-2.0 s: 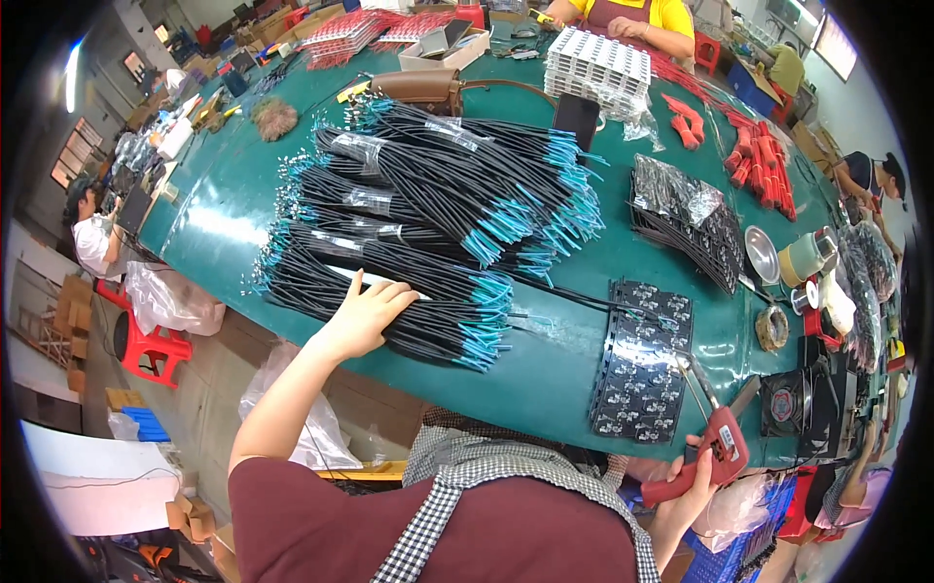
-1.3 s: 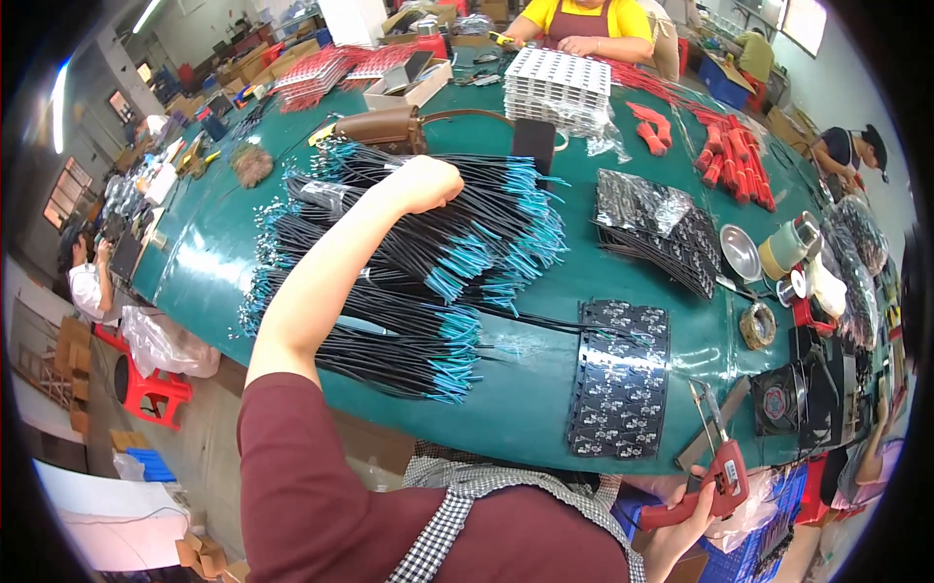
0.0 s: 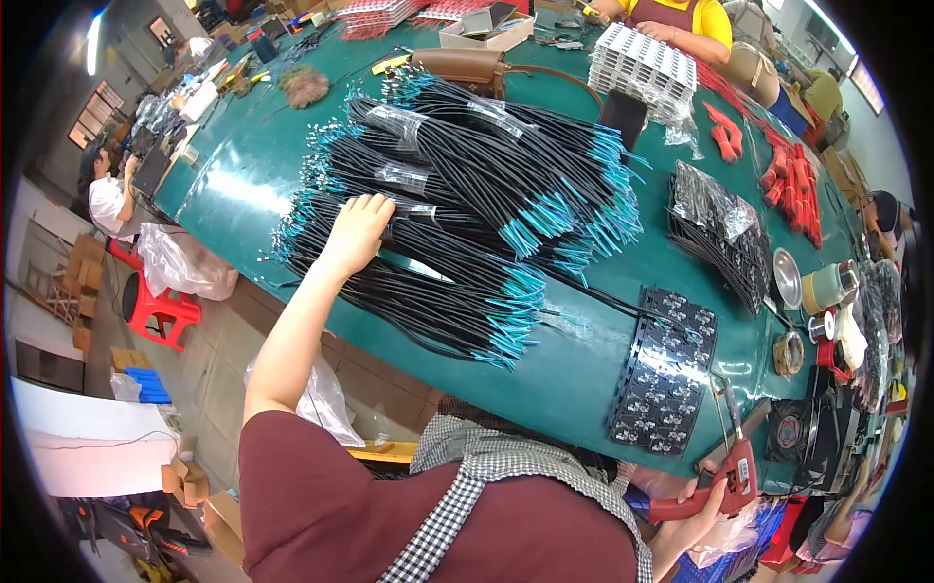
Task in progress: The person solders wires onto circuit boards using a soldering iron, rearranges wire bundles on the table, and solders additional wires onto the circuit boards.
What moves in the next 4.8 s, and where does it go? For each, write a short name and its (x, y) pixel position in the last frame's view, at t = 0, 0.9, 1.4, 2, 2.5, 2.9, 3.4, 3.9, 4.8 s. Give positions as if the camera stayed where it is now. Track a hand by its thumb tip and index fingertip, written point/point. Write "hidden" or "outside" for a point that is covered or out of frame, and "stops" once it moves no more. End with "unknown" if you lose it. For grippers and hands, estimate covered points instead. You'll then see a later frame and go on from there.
red soldering gun: (736, 469) (734, 469) (734, 459) (737, 463) (737, 461) (735, 451) (738, 454) (732, 444) (738, 451)
bundle of black wires with blue tips: (419, 251) (415, 298) (415, 290) (419, 283) (421, 277) (420, 275) (423, 272) (427, 267) (427, 247)
clear plastic wrap strip: hidden (382, 275) (389, 264) (389, 251) (386, 251) (390, 252) (390, 250) (390, 251) (409, 236)
left hand: (372, 236)/(390, 209) (361, 272)/(387, 252) (376, 285)/(390, 253) (401, 253)/(399, 251) (402, 227)/(405, 225) (372, 272)/(380, 269) (330, 235)/(354, 219) (337, 238)/(352, 225) (389, 245)/(386, 239)
right hand: (727, 480)/(729, 462) (713, 483)/(728, 465) (724, 468)/(725, 450) (727, 472)/(728, 453) (728, 468)/(730, 449) (726, 460)/(726, 443) (728, 463)/(728, 447) (723, 454)/(722, 435) (727, 461)/(724, 443)

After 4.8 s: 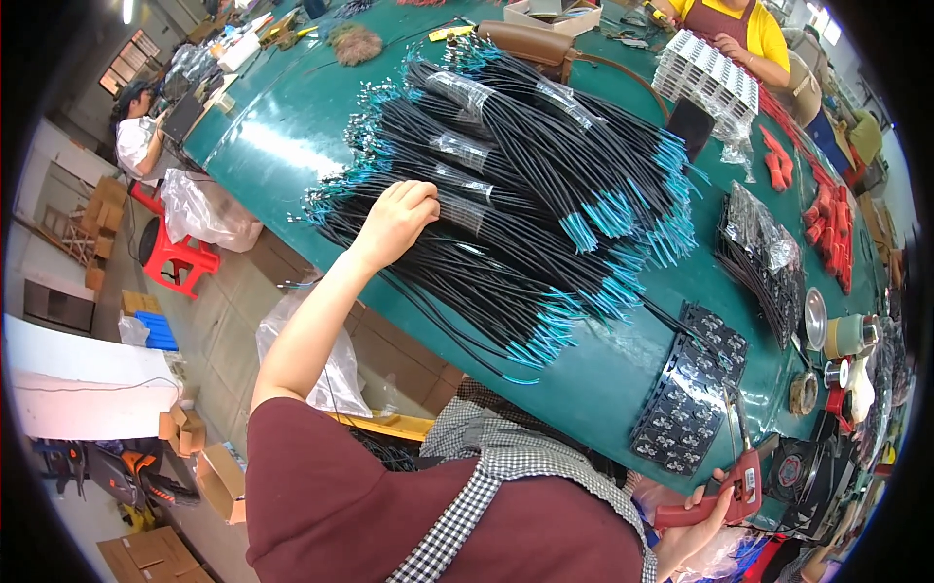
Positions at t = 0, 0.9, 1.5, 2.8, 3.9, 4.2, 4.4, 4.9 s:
bundle of black wires with blue tips: (482, 229) (491, 240) (491, 240) (491, 240) (491, 240) (499, 245) (540, 214) (511, 238)
clear plastic wrap strip: (458, 213) (448, 209) (447, 205) (462, 225) (462, 225) (460, 219) (496, 186) outside
left hand: (433, 219)/(432, 212) (426, 212)/(420, 213) (433, 209)/(420, 214) (384, 93)/(381, 106) (404, 260)/(414, 219) (418, 188)/(406, 190) (414, 115)/(420, 129) outside

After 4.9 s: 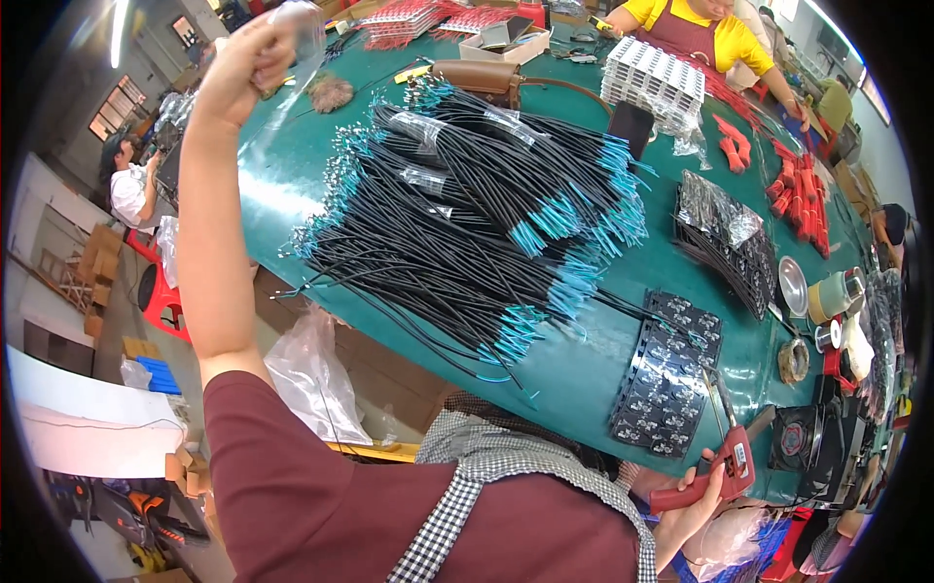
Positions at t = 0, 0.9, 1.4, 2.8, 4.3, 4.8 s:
red soldering gun: (734, 458) (751, 473) (741, 485) outside outside outside
flat gray bar: (756, 424) (756, 424) (756, 424) (756, 424) (734, 433) (739, 423)
left hand: (283, 25)/(304, 15) (358, 164)/(337, 154) (321, 165)/(322, 157) (765, 527)/(786, 529) (684, 472)/(707, 470) (706, 479)/(720, 468)
right hand: (724, 466)/(725, 448) (738, 476)/(742, 460) (730, 486)/(734, 471) outside outside outside

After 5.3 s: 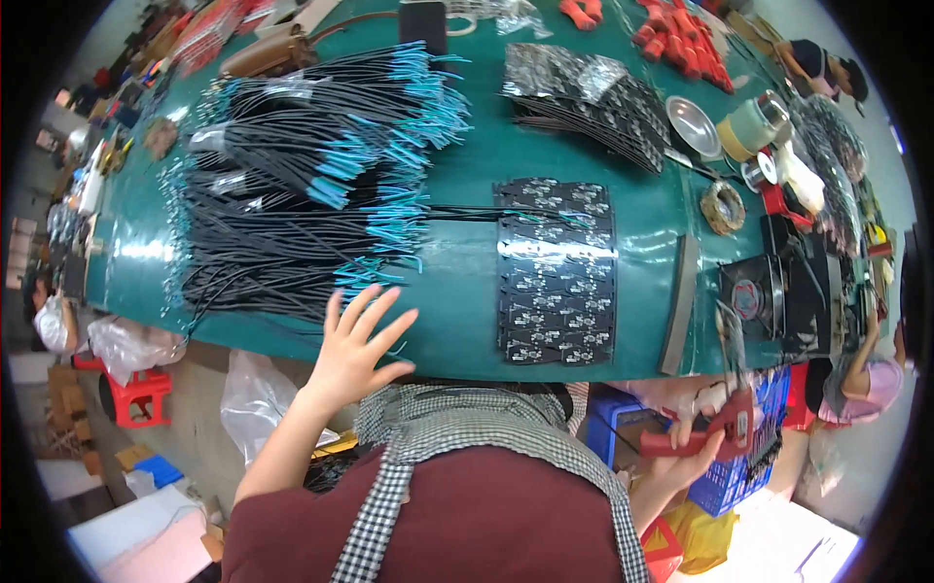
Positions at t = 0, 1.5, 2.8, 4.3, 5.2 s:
red soldering gun: (736, 418) (644, 321) (622, 336) (632, 353) (617, 350)
left hand: (404, 356)/(411, 315) (528, 255)/(522, 248) (516, 256)/(517, 250) (519, 266)/(521, 254) (516, 268)/(517, 254)
right hand: (723, 431)/(718, 402) (629, 344)/(630, 319) (606, 351)/(601, 340) (616, 369)/(611, 348) (599, 367)/(593, 356)

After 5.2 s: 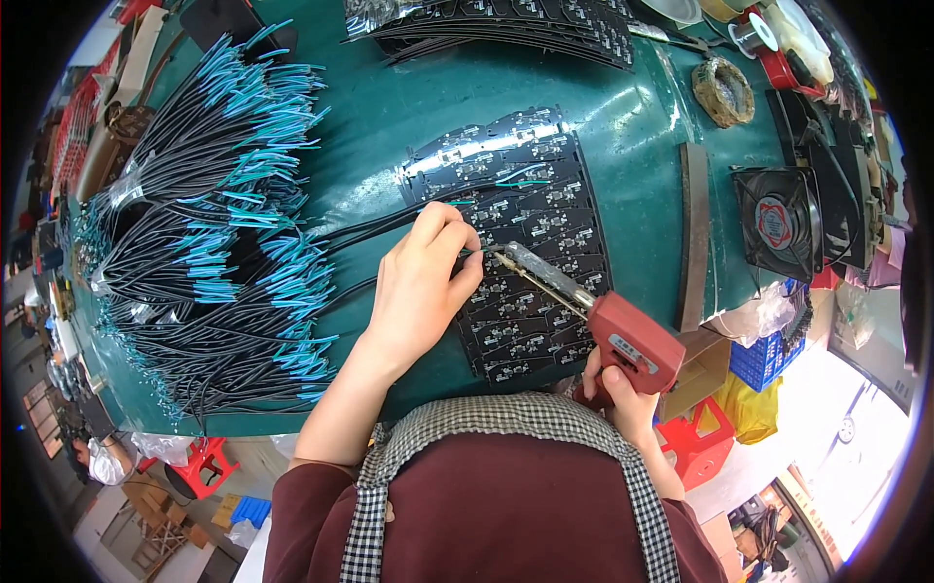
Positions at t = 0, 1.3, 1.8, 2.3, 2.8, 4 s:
red soldering gun: (626, 332) (687, 329) (683, 333) (673, 330) (673, 337) (678, 323)
single black wire with blue tips: hidden (436, 250) (397, 274) stops
left hand: (473, 261)/(467, 247) (422, 267)/(419, 258) (523, 255)/(545, 236) (524, 259)/(547, 236) (522, 254)/(545, 235) (530, 239)/(542, 223)
right hand: (605, 369)/(598, 337) (668, 358)/(671, 312) (666, 365)/(661, 317) (654, 363)/(646, 323) (651, 368)/(652, 319) (661, 355)/(656, 305)

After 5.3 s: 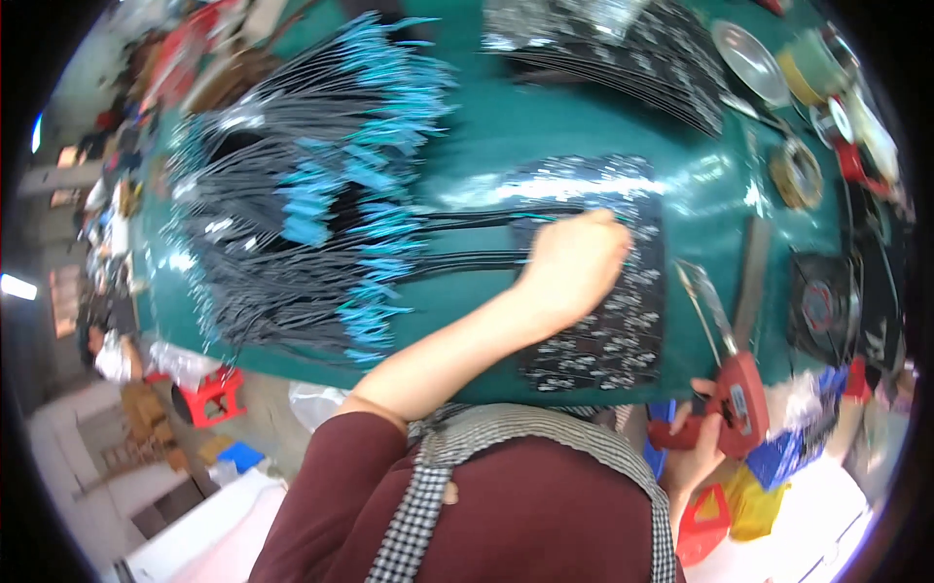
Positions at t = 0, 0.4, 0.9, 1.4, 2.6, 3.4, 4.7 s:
red soldering gun: (738, 394) (733, 397) (730, 403) (730, 405) (669, 413) (675, 412) (670, 395)
single black wire with blue tips: hidden hidden hidden (471, 290) (413, 364) (414, 363) (406, 362)
left hand: (617, 253)/(615, 245) (416, 257)/(414, 247) (378, 269)/(375, 261) (602, 298)/(616, 288) (529, 326)/(555, 311) (531, 326)/(556, 311) (550, 296)/(554, 288)
right hand: (715, 412)/(721, 377) (712, 415)/(722, 382) (709, 422)/(721, 385) (709, 426)/(721, 385) (646, 447)/(651, 399) (645, 446)/(652, 396) (647, 428)/(649, 385)

